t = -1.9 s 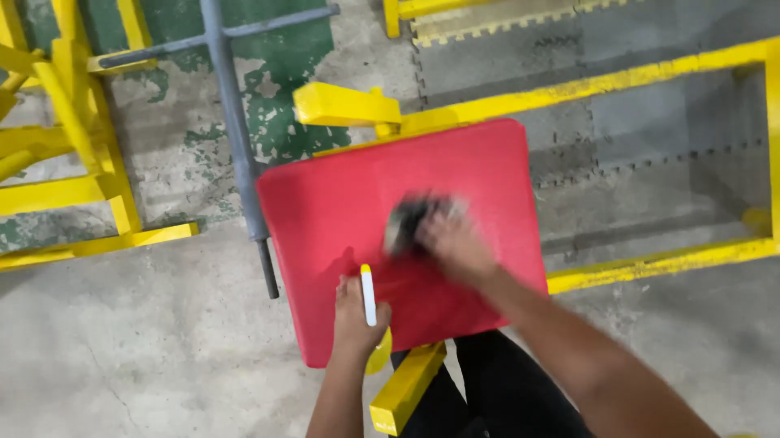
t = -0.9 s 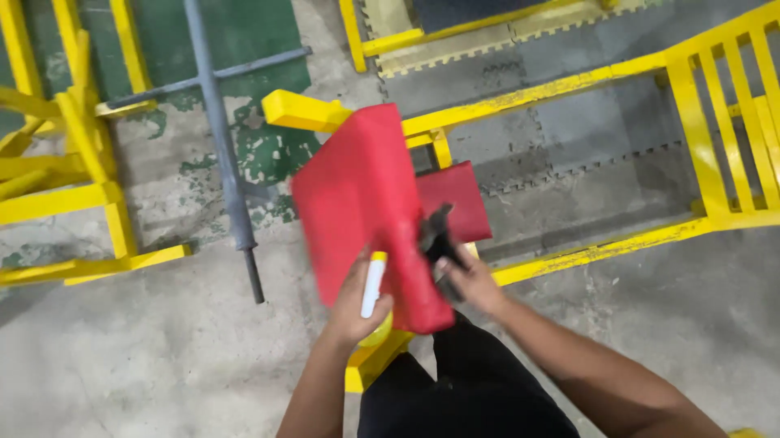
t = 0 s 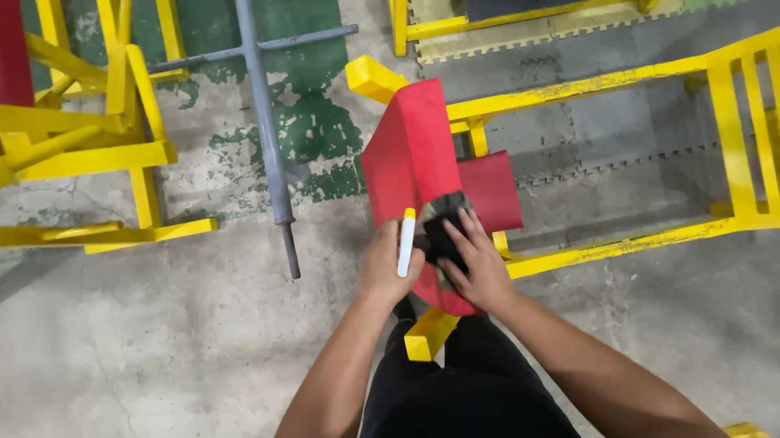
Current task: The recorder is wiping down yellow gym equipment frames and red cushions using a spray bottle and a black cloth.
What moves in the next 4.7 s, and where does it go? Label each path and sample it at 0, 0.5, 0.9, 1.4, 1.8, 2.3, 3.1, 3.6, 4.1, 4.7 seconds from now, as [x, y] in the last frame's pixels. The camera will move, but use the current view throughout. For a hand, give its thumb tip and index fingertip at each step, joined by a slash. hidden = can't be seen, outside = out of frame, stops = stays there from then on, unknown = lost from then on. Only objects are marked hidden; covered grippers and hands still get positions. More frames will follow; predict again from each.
yellow spray bottle with white trigger head: [405, 258] [406, 254] [422, 230] [429, 255] [438, 275] [422, 318] [452, 390] [459, 406] [494, 377] [508, 320]
black cloth: [446, 229] [386, 90] [440, 179] [409, 93] [390, 76] [446, 278] [478, 310] [459, 308] [477, 269] [472, 246]
large red pivoting cushion: [417, 190] [425, 201] [426, 193] [433, 200] [441, 208] [434, 201] [439, 216] [439, 216] [439, 202] [427, 189]
left hand: [415, 251]/[404, 227] [413, 246]/[402, 221] [429, 221]/[413, 197] [434, 242]/[417, 218] [440, 261]/[420, 242] [425, 301]/[407, 286] [458, 367]/[444, 348] [465, 384]/[453, 368] [499, 357]/[486, 335] [509, 304]/[489, 288]
right hand: [444, 265]/[451, 224] [393, 108]/[401, 85] [446, 196]/[449, 156] [422, 93]/[414, 77] [403, 90]/[400, 66] [473, 297]/[444, 296] [507, 329]/[485, 322] [484, 329]/[458, 321] [474, 277]/[471, 260] [476, 265]/[471, 248]

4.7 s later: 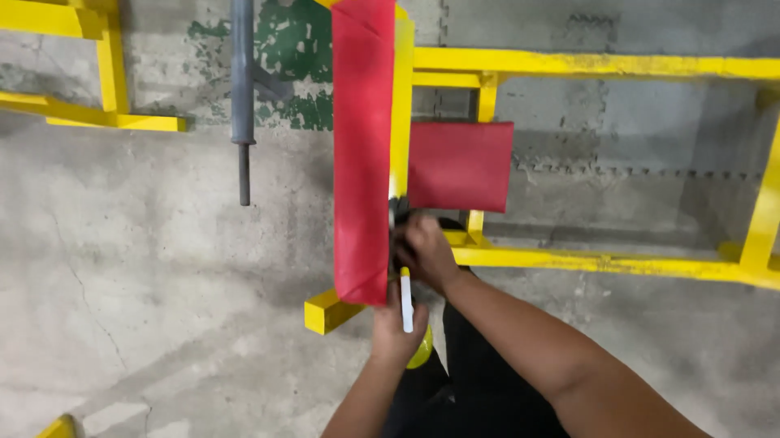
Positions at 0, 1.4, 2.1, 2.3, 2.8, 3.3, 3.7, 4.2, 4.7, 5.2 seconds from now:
yellow spray bottle with white trigger head: [412, 321] [440, 304] [394, 391] [395, 396] [418, 349] [421, 303] [405, 341] [331, 403] [339, 387] [368, 375]
black cloth: [401, 231] [405, 182] [402, 285] [421, 285] [407, 143] [414, 38] [409, 238] [340, 321] [376, 296] [420, 288]
large red pivoting cushion: [363, 152] [357, 164] [366, 167] [366, 167] [366, 170] [365, 164] [362, 165] [356, 209] stops
left hand: [420, 305]/[405, 282] [446, 282]/[434, 263] [399, 371]/[388, 348] [401, 375]/[391, 355] [423, 326]/[415, 305] [425, 284]/[413, 258] [411, 336]/[404, 305] [341, 389]/[333, 365] [347, 370]/[343, 346] [378, 359]/[372, 334]
right hand: [401, 253]/[398, 233] [409, 183]/[410, 164] [405, 295]/[409, 278] [417, 300]/[432, 280] [397, 161]/[397, 141] [402, 65]/[401, 43] [402, 259]/[397, 241] [350, 329]/[356, 306] [383, 298]/[384, 287] [426, 291]/[431, 278]

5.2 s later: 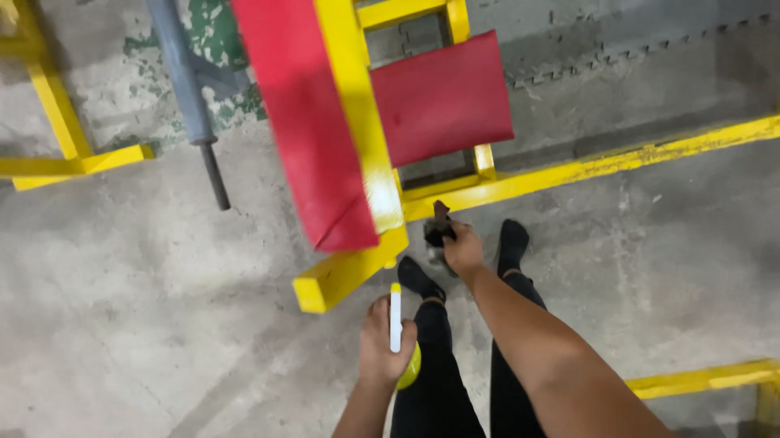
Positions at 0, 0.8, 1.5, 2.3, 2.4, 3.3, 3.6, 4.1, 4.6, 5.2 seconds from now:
yellow spray bottle with white trigger head: [401, 341] [422, 284] [452, 258] [433, 253] [430, 260] [537, 222] [585, 210] [637, 192] [658, 172] [686, 141]
black cloth: [439, 236] [410, 231] [484, 186] [421, 207] [425, 204] [564, 167] [678, 142] [609, 164] [677, 141] [768, 120]
left hand: [407, 319]/[392, 293] [422, 271]/[410, 256] [459, 245]/[452, 233] [448, 238]/[428, 227] [441, 240]/[428, 235] [552, 215]/[540, 202] [599, 205]/[587, 187] [658, 191]/[647, 175] [672, 178]/[667, 165] [696, 153]/[688, 140]
right hand: [447, 238]/[448, 222] [413, 237]/[409, 225] [490, 199]/[483, 185] [424, 216]/[417, 208] [441, 216]/[429, 204] [566, 173]/[560, 170] [669, 150]/[675, 142] [614, 180]/[604, 166] [670, 156]/[666, 147] [750, 137]/[761, 121]

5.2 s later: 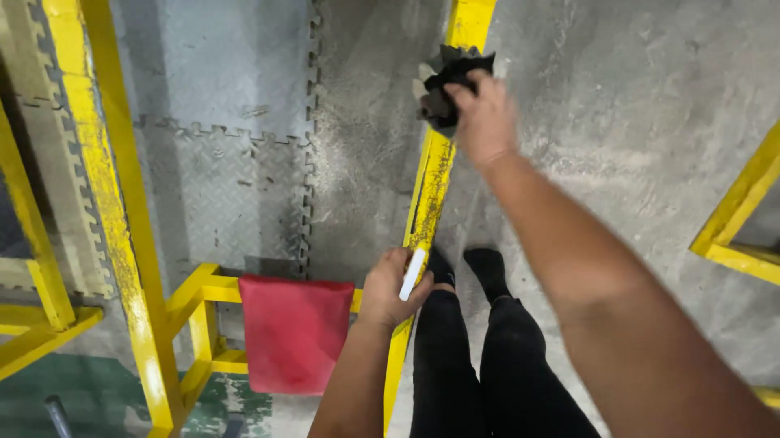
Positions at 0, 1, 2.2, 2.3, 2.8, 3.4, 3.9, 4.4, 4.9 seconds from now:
yellow spray bottle with white trigger head: [411, 282] [436, 218] [569, 38] [565, 29] [443, 62] outside outside hidden outside
black cloth: [451, 88] [463, 31] outside outside [444, 29] outside outside outside outside
left hand: [431, 279]/[414, 260] [460, 211]/[438, 199] [616, 4]/[573, 2] outside [474, 37]/[447, 42] outside unknown
right hand: [463, 121]/[447, 98] [474, 66]/[460, 37] outside outside [454, 54]/[440, 29] outside outside outside outside

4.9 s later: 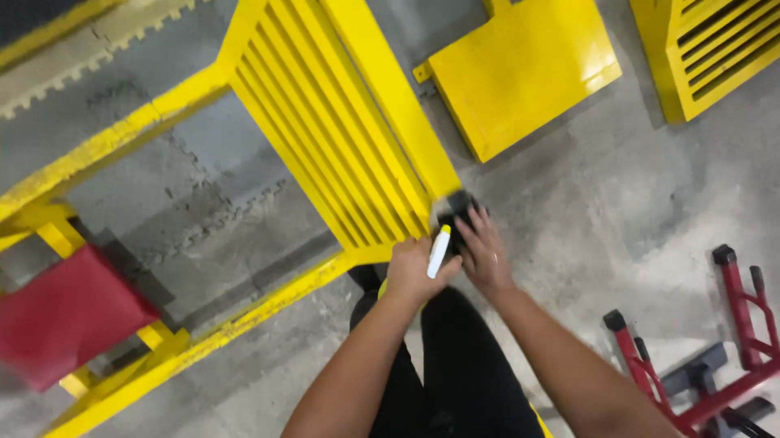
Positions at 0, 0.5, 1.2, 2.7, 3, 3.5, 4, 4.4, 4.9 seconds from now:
yellow spray bottle with white trigger head: [424, 263] [436, 297] [489, 308] [488, 215] [486, 208] [492, 209] [496, 238] [501, 283] [511, 270]
black cloth: [458, 217] [409, 152] [441, 212] [447, 196] [440, 167] [407, 111] [376, 34] [464, 230] [389, 109]
left hand: [460, 265]/[432, 256] [461, 277]/[438, 275] [493, 282]/[477, 289] [480, 173]/[469, 197] [478, 161]/[465, 190] [468, 163]/[465, 195] [475, 197]/[473, 223] [483, 256]/[475, 264] [490, 242]/[482, 249]
right hand: [463, 243]/[459, 219] [422, 182]/[409, 158] [464, 221]/[448, 222] [498, 208]/[471, 207] [473, 184]/[448, 189] [433, 123]/[412, 124] [400, 52]/[372, 49] [499, 252]/[479, 254] [414, 125]/[389, 124]

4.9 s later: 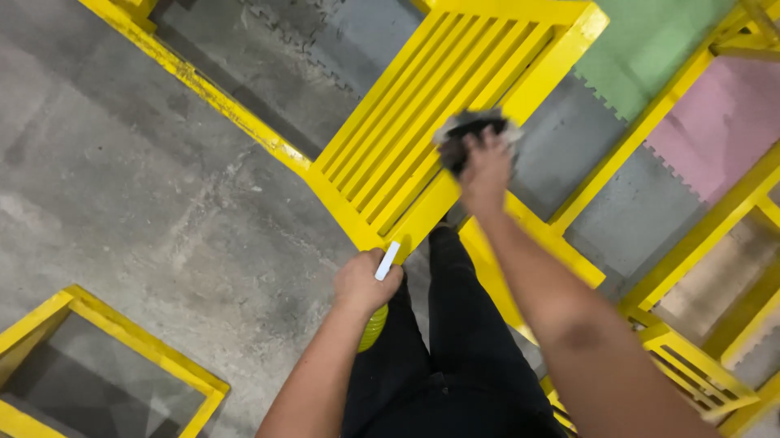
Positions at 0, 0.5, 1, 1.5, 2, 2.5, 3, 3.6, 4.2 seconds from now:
yellow spray bottle with white trigger head: [379, 294] [432, 240] [508, 148] [511, 128] [451, 170] [436, 190] [377, 223] [486, 114] [499, 64]
black cloth: [473, 140] [494, 115] [499, 110] outside [481, 121] [551, 38] [421, 186] [535, 37] [483, 23]
left hand: [397, 265]/[386, 263] [452, 212]/[436, 216] [528, 127]/[514, 132] [526, 100]/[511, 110] [460, 144]/[448, 152] [448, 174]/[438, 184] [382, 190]/[373, 193] [493, 88]/[486, 102] [527, 28]/[516, 40]
right hand: [467, 167]/[460, 145] [497, 132]/[491, 113] [507, 140]/[500, 117] outside [479, 144]/[473, 134] [535, 68]/[533, 50] [403, 228]/[397, 218] [560, 31]/[543, 27] [495, 22]/[480, 8]

